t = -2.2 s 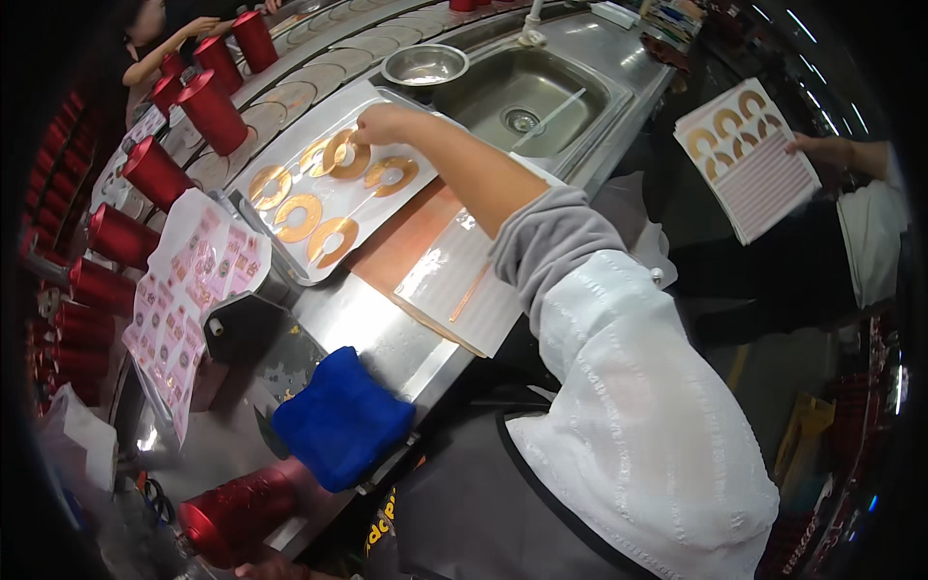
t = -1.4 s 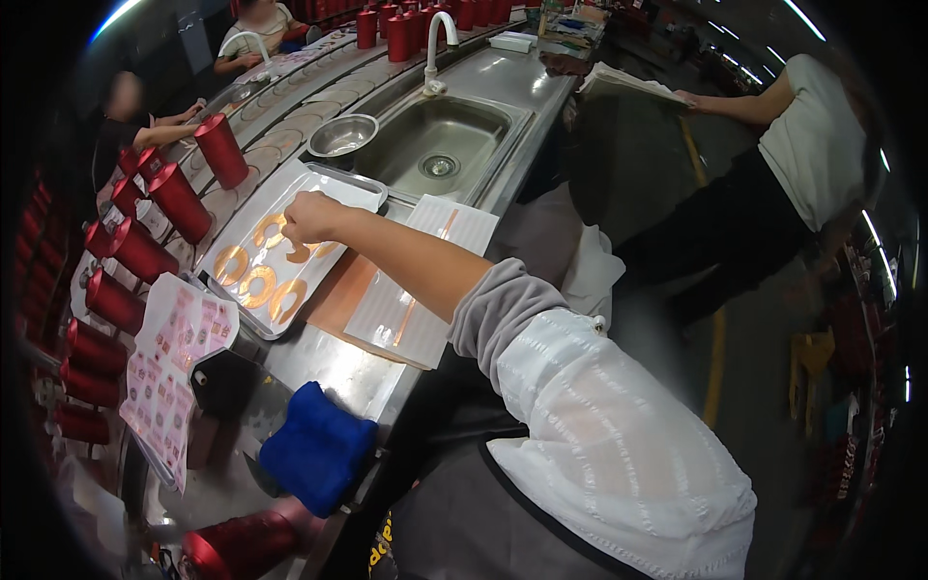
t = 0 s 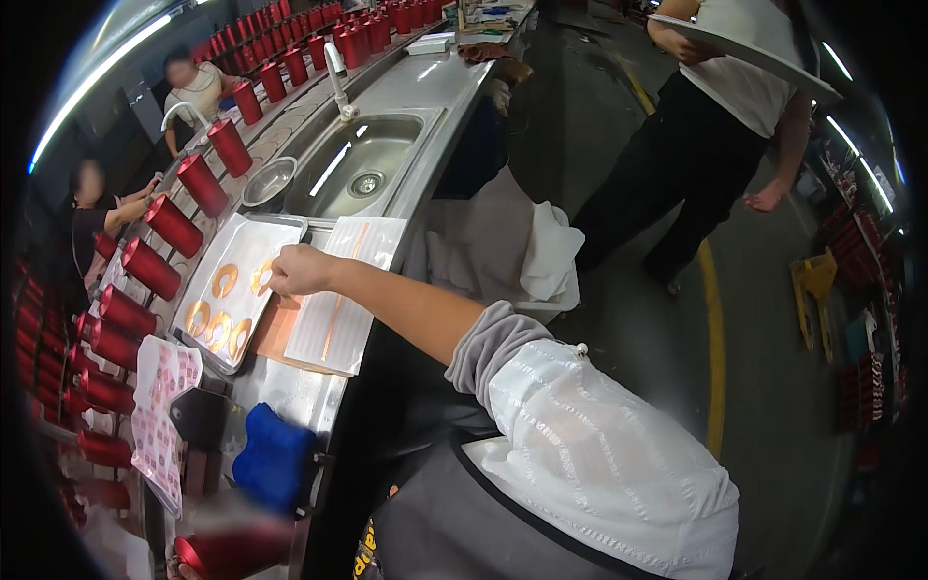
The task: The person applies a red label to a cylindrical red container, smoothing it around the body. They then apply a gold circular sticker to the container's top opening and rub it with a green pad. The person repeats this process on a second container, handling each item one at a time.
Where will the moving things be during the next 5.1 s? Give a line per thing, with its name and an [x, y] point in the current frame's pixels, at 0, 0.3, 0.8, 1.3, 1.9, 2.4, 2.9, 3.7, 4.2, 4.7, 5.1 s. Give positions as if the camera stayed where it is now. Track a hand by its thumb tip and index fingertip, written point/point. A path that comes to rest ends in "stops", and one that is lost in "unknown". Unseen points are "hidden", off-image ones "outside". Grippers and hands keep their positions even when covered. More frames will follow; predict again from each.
red bottle: [235, 552] [239, 560] [218, 563] [209, 566] [214, 552] [202, 572] [213, 559] [212, 563] [209, 558] stops
gold ring sticker: [262, 277] [256, 285] [215, 300] [190, 325] [140, 550] [181, 552] [192, 546] stops
green scraper pad: hidden hidden hidden hidden [157, 536] [182, 535] [206, 531] [208, 528] [206, 527] [210, 525] [190, 518]
left hand: [174, 558]/[168, 545] outside/[181, 563] outside/[195, 565] [218, 579]/[189, 556] [239, 532]/[209, 567] [197, 572]/[174, 573] [205, 563]/[185, 550] [184, 566]/[184, 558] [205, 570]/[185, 554] stops
right hand: [273, 289]/[284, 289] [264, 275]/[276, 273] [218, 285]/[234, 273] [178, 317]/[187, 317] [131, 543]/[145, 541] [176, 548]/[187, 539] [184, 535]/[197, 529] [190, 532]/[198, 527] [176, 520]/[194, 528] [197, 537]/[197, 523] [197, 542]/[189, 522]

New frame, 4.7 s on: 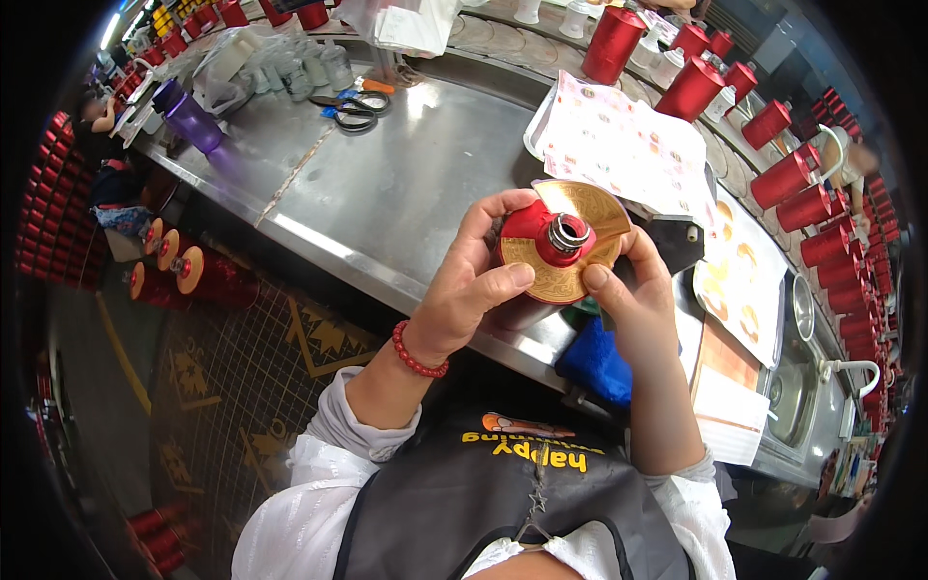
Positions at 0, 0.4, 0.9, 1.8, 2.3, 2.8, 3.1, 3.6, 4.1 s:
red bottle: [545, 270] [546, 266] [548, 268] [547, 278] [549, 281] [532, 262] [532, 260] [536, 254] [555, 251]
gold ring sticker: [568, 242] [567, 239] [567, 242] [569, 253] [564, 262] [540, 241] [539, 241] [539, 232] [560, 228]
green scraper pad: [609, 310] [620, 270] [620, 269] [623, 278] hidden hidden hidden hidden hidden
left hand: [529, 270]/[528, 197] [536, 272]/[528, 194] [535, 271]/[528, 196] [533, 265]/[534, 204] [521, 301]/[511, 254] [536, 313]/[535, 306] [532, 316]/[525, 306] [540, 305]/[534, 292] [548, 302]/[536, 295]
right hand: [585, 268]/[594, 260] [583, 272]/[593, 239] [584, 266]/[588, 232] [586, 273]/[587, 229] [577, 289]/[581, 239] [546, 274]/[567, 239] [560, 273]/[565, 246] [551, 278]/[567, 236] [576, 263]/[583, 220]

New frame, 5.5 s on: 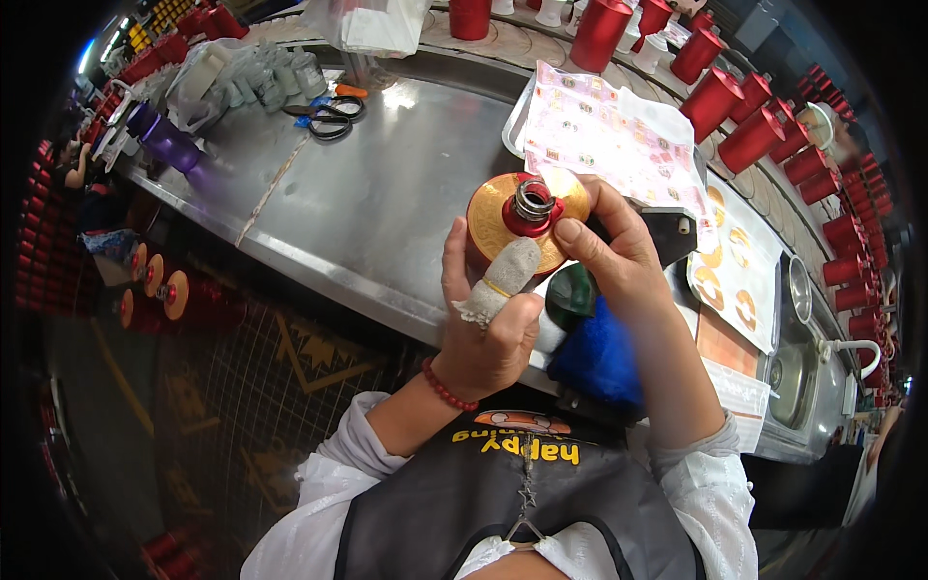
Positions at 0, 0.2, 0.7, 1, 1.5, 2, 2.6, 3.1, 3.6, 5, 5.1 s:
red bottle: [519, 244] [519, 243] [521, 241] [520, 239] [530, 249] [537, 252] [536, 252] [529, 259] stops
gold ring sticker: [528, 219] [526, 219] [532, 218] [530, 217] [538, 223] [546, 229] [543, 230] [534, 229] [532, 229] stops
green scraper pad: hidden hidden hidden hidden hidden hidden hidden [601, 279] [601, 251] hidden hidden
left hand: [537, 292]/[526, 294] [540, 292]/[546, 287] [530, 258]/[486, 208] [525, 250]/[483, 203] [520, 254]/[486, 201] [542, 281]/[503, 242] [535, 269]/[500, 232] [498, 247]/[466, 189] [541, 268]/[507, 194] [514, 289]/[487, 237] [517, 294]/[498, 251]
right hand: [558, 226]/[553, 208] [559, 229]/[555, 210] [555, 227]/[564, 216] [557, 222]/[559, 211] [560, 235]/[569, 222] [573, 244]/[576, 224] [575, 235]/[580, 226] [595, 237]/[573, 204] [573, 244]/[568, 199] [573, 244]/[558, 198] [574, 242]/[558, 198]

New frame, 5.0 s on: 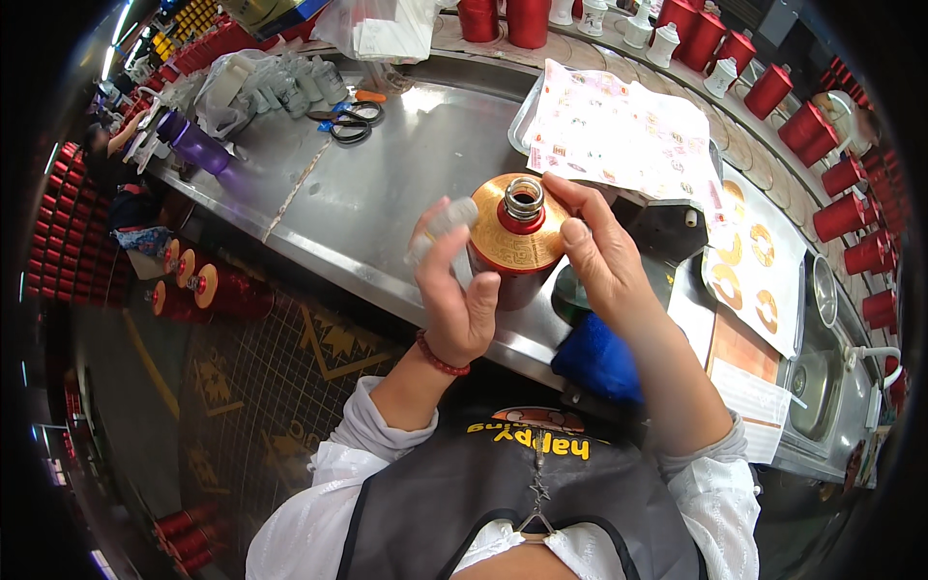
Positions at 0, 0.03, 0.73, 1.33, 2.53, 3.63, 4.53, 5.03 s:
gold ring sticker: [519, 222] [520, 222] [510, 218] [520, 221] [511, 241] [525, 241] [530, 241] [538, 241]
green scraper pad: hidden hidden [520, 246] [569, 264] [549, 193] [567, 159] [535, 170] [509, 148]
left hand: [499, 271]/[471, 221] [504, 276]/[482, 234] [543, 283]/[476, 174] [535, 291]/[486, 175] [523, 300]/[483, 185] [538, 279]/[505, 194] [531, 273]/[508, 190] [535, 273]/[533, 198]
right hand: [558, 227]/[548, 186] [560, 226]/[548, 186] [555, 275]/[552, 253] [564, 277]/[567, 253] [539, 173]/[543, 156] [540, 155]/[546, 138] [519, 155]/[522, 139] [485, 167]/[482, 148]

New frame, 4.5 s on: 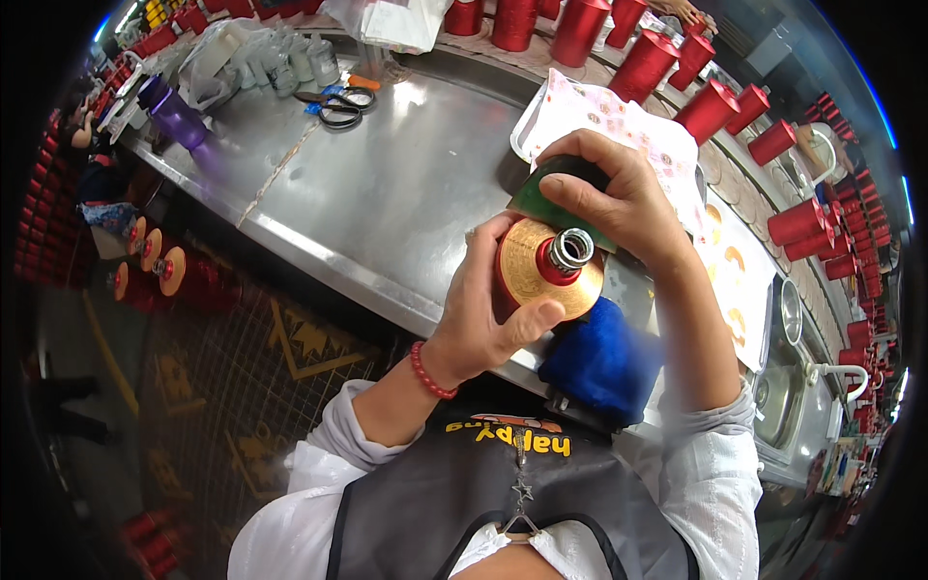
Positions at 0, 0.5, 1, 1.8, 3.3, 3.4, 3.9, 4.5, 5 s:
red bottle: [542, 278] [547, 274] [552, 292] [549, 296] [547, 284] [547, 284] [537, 299] [578, 308] [637, 324]
gold ring sticker: [551, 270] [556, 268] [561, 283] [558, 285] [556, 261] [554, 261] [542, 276] [604, 255] [681, 248]
green scraper pad: [558, 194] [539, 171] [537, 206] [543, 212] [616, 288] [608, 297] hidden hidden [669, 361]
left hand: [557, 306]/[527, 210] [555, 303]/[550, 221] [553, 304]/[557, 221] [539, 303]/[560, 225] [552, 322]/[537, 275] [549, 321]/[536, 302] [521, 320]/[507, 220] [589, 328]/[582, 193] [676, 257]/[669, 272]
right hand: [546, 178]/[547, 160] [513, 187]/[509, 164] [528, 179]/[525, 157] [536, 190]/[533, 169] [589, 304]/[592, 227] [572, 319]/[589, 225] [537, 330]/[584, 234] [589, 335]/[627, 247] [683, 323]/[675, 293]

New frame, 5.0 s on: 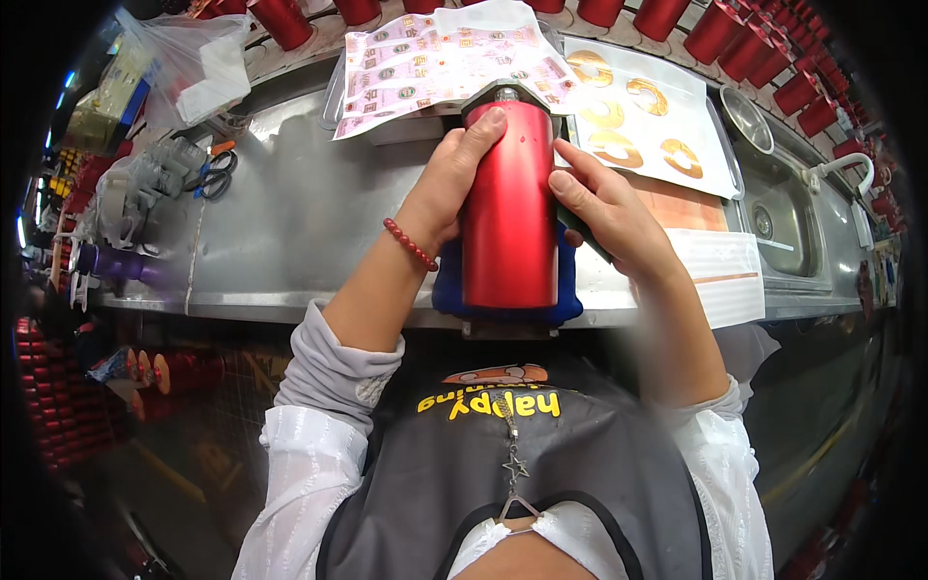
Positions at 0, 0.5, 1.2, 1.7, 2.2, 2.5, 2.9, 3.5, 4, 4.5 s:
gold ring sticker: [508, 101] [508, 118] [508, 125] hidden hidden hidden hidden hidden hidden hidden
green scraper pad: [579, 226] hidden hidden hidden [574, 136] [566, 138] [587, 124] [564, 161] stops
printed label decal: hidden [508, 58] [493, 45] [594, 51] [522, 201] [519, 205] [516, 211] stops
left hand: [495, 113]/[521, 134] [471, 153]/[476, 137] [477, 169]/[474, 140] [523, 316]/[467, 202] [508, 299]/[460, 190] [520, 252]/[464, 177] [476, 183]/[454, 147] [502, 145]/[481, 121] [499, 142]/[478, 122] [473, 168]/[467, 125]
right hand: [551, 173]/[552, 151] [527, 36]/[501, 37] [471, 3]/[475, 4] [642, 29]/outside [527, 134]/[540, 126] [522, 138]/[540, 132] [558, 116]/[558, 104] [529, 158]/[547, 125] [531, 157]/[546, 128] [534, 170]/[550, 117]

